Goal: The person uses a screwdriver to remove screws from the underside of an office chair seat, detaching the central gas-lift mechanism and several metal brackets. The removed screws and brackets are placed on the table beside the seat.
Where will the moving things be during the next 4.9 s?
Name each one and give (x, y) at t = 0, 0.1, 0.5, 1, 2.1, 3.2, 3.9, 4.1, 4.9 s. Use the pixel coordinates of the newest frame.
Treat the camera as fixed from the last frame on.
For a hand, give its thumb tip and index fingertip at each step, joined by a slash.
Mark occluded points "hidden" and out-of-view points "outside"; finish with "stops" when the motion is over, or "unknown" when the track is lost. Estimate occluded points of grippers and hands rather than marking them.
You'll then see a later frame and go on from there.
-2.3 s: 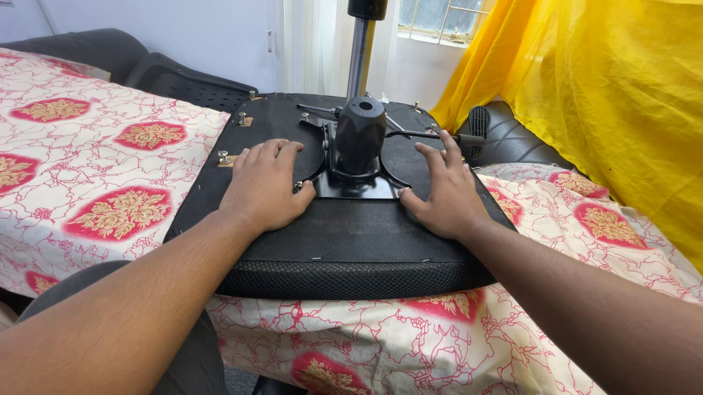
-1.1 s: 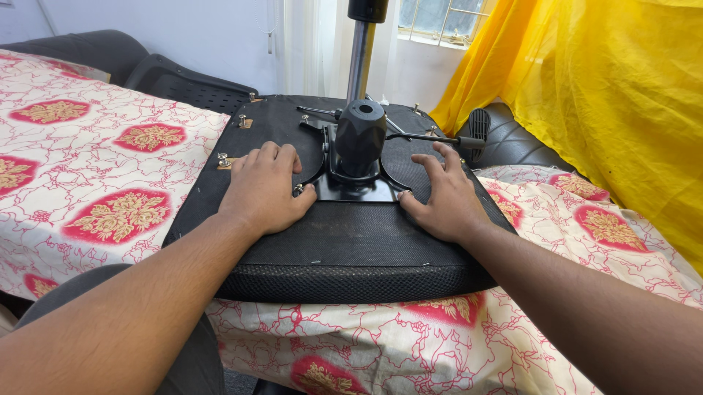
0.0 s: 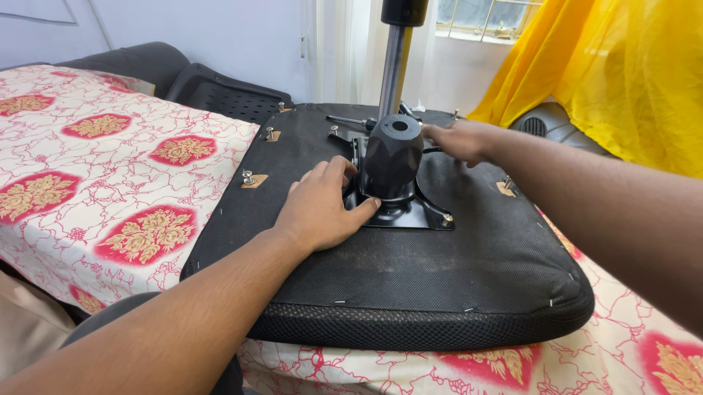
black-handled flathead screwdriver: (369, 124) (369, 124) (369, 124) (373, 122) (412, 111) (512, 157) (508, 158) (507, 158) (498, 161)
left hand: (374, 205)/(350, 175) (373, 206)/(349, 178) (372, 208)/(350, 177) (373, 209)/(352, 180) (371, 213)/(352, 178) (453, 221)/(452, 200) (441, 221)/(454, 210) (449, 222)/(453, 213) (449, 227)/(449, 215)
right hand: (423, 127)/(437, 142) (426, 129)/(429, 140) (423, 133)/(423, 140) (412, 144)/(411, 122) (445, 100)/(451, 96) (549, 77)/(543, 72) (546, 78)/(542, 76) (548, 78)/(542, 75) (508, 82)/(519, 56)

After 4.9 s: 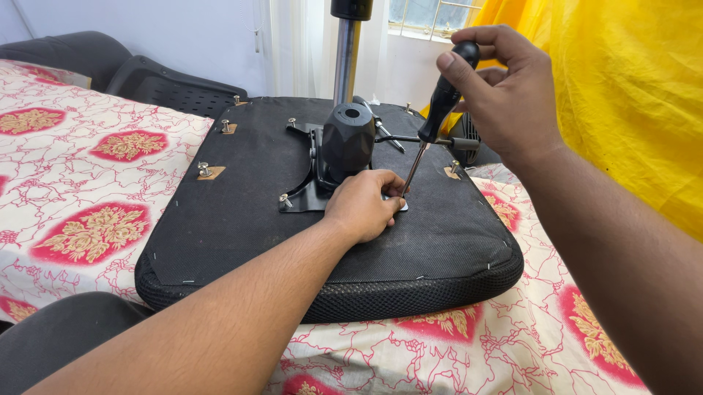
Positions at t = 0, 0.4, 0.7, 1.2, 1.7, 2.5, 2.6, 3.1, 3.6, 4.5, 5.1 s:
left hand: (404, 205)/(404, 194) (382, 190)/(400, 183) (382, 186)/(398, 183) (388, 193)/(399, 184) (398, 203)/(400, 193) (395, 204)/(395, 193) (396, 206)/(396, 195) stops
right hand: (446, 65)/(456, 42) (441, 65)/(447, 27) (446, 57)/(442, 31) (440, 58)/(440, 37) (420, 65)/(428, 44) (442, 69)/(449, 48) (442, 72)/(450, 52) (420, 74)/(431, 47) (439, 62)/(437, 39) (435, 81)/(444, 32) (437, 79)/(454, 31)

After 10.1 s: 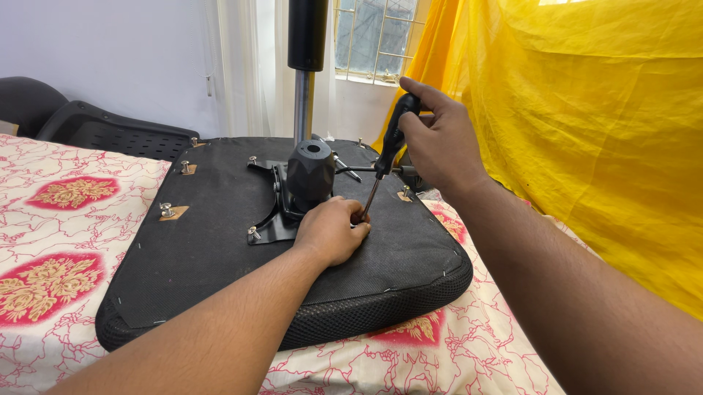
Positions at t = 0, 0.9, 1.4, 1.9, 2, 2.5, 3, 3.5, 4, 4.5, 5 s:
black-handled flathead screwdriver: (383, 163) (385, 165) (385, 166) (391, 162) (405, 154) (409, 191) (390, 214) (388, 213) (388, 213) (404, 195) (399, 188)
small silver screw: (362, 222) (364, 223) (363, 223) (361, 221) (361, 219) (358, 206) (364, 215) (359, 206) (275, 187) hidden hidden
left hand: (368, 227)/(362, 222) (369, 229)/(364, 219) (366, 229)/(363, 218) (370, 225)/(351, 220) (371, 220)/(350, 219) (359, 202)/(361, 207) (366, 221)/(358, 210) (363, 212)/(365, 201) (277, 195)/(277, 186) (248, 207)/(246, 199) (255, 233)/(258, 217)
right hand: (403, 120)/(400, 83) (398, 125)/(402, 77) (396, 123)/(401, 87) (406, 125)/(416, 85) (428, 114)/(445, 83) (441, 182)/(461, 175) (407, 237)/(414, 217) (396, 236)/(404, 215) (402, 233)/(410, 212) (429, 187)/(442, 180) (446, 157)/(444, 172)

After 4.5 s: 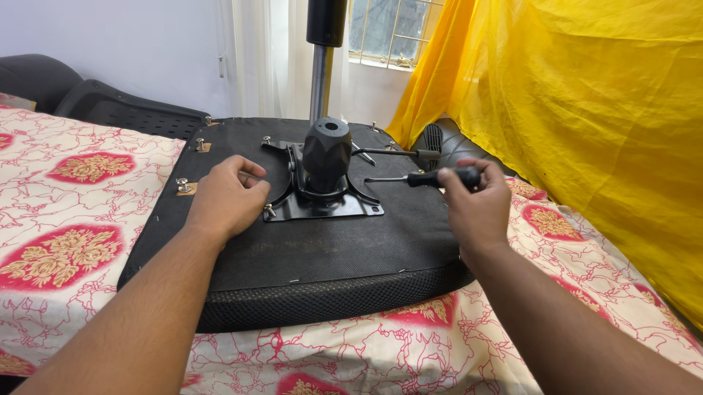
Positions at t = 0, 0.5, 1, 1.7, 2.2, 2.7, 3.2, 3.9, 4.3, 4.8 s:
black-handled flathead screwdriver: (417, 179) (412, 171) (369, 185) (373, 200) (371, 201) (380, 191) (390, 191) (428, 164) (422, 172) (398, 154)
small silver screw: (269, 210) (269, 207) (279, 206) (260, 191) (261, 190) (306, 185) (266, 197) (329, 187) (379, 179) (341, 180)
left hand: (261, 187)/(259, 178) (268, 213)/(270, 197) (278, 211)/(277, 202) (261, 189)/(262, 183) (260, 195)/(250, 176) (305, 190)/(302, 172) (266, 207)/(280, 190) (296, 165)/(302, 157) (374, 173)/(379, 166) (340, 177)/(347, 169)
right hand: (443, 171)/(456, 164) (462, 140)/(459, 155) (410, 148)/(410, 160) (419, 168)/(415, 181) (417, 170)/(409, 183) (436, 174)/(425, 179) (444, 177)/(437, 187) (435, 200)/(418, 182) (395, 178)/(383, 178) (356, 170)/(364, 164)

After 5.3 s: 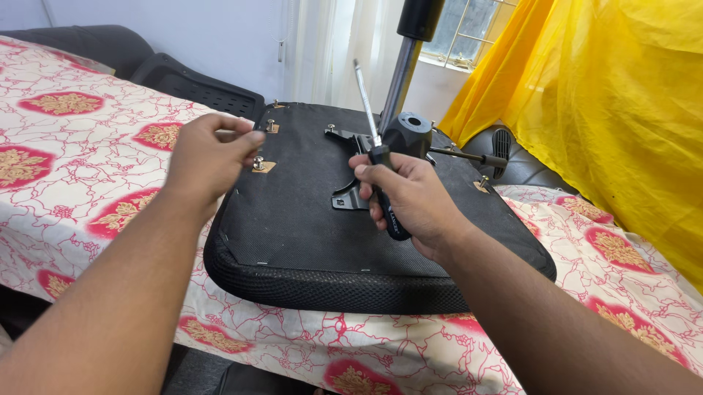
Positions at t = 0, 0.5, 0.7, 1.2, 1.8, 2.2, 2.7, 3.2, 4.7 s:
black-handled flathead screwdriver: (379, 153) (387, 179) (384, 181) (450, 168) (437, 165) (471, 177) (439, 182) (410, 189) (439, 174)
second black-handled screwdriver: (432, 144) (432, 144) (432, 144) (432, 144) (432, 144) (432, 144) (432, 144) (432, 144) (448, 199)
left hand: (261, 136)/(253, 131) (218, 186)/(210, 181) (221, 188)/(212, 180) (237, 179)/(200, 218) (265, 194)/(211, 195) (423, 161)/(409, 158) (434, 197)/(426, 178) (398, 201)/(389, 189) (437, 186)/(441, 199)
right hand: (362, 170)/(351, 168) (375, 195)/(384, 196) (377, 200)/(386, 202) (425, 164)/(419, 165) (412, 165)/(410, 163) (467, 159)/(448, 171) (473, 166)/(452, 181) (420, 176)/(422, 160) (456, 238)/(447, 234)

